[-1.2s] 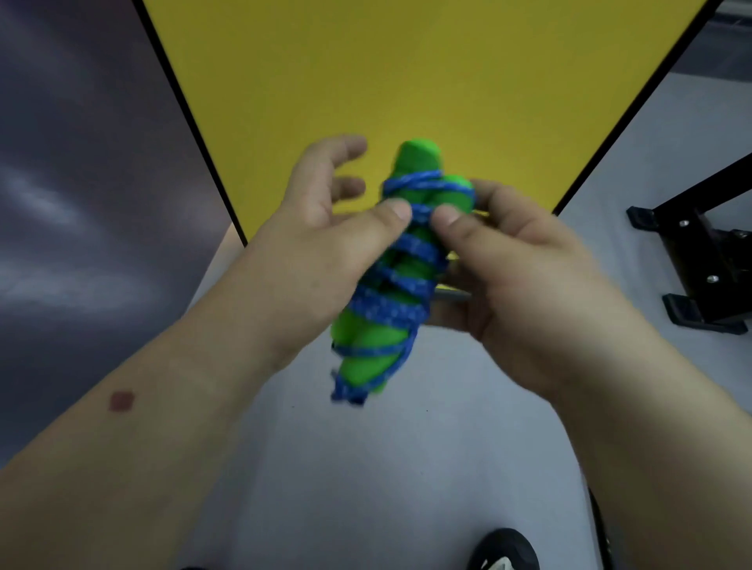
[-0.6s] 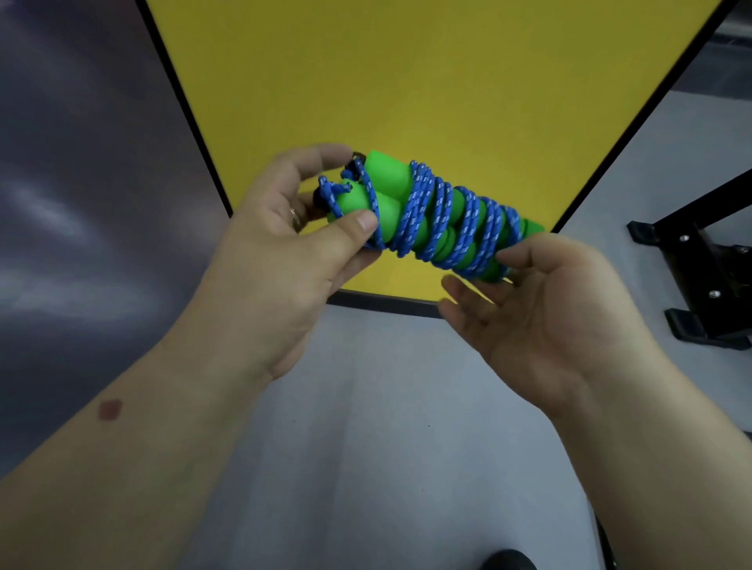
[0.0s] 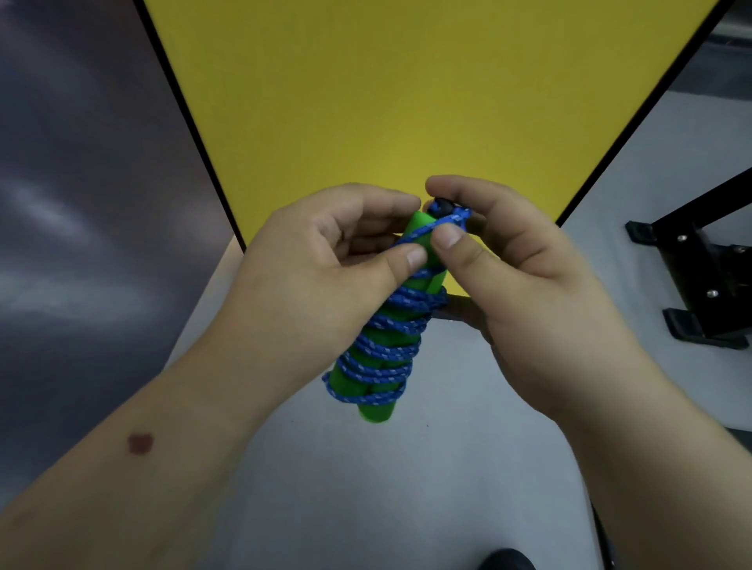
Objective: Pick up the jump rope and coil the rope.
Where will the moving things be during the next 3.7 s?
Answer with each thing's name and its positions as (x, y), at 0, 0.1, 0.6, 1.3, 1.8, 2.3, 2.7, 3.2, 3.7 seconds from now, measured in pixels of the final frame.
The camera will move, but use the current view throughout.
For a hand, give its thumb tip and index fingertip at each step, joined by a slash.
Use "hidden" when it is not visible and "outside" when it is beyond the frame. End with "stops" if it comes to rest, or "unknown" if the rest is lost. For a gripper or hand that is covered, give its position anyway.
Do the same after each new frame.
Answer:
blue jump rope with green handles: (399, 311) (396, 308) (388, 319) (386, 304) hidden hidden hidden hidden hidden
left hand: (419, 255)/(423, 210) (405, 244)/(420, 214) (391, 234)/(412, 239) (384, 232)/(403, 237) unknown
right hand: (438, 231)/(428, 189) (448, 223)/(433, 192) (450, 226)/(436, 211) (438, 223)/(426, 215) unknown

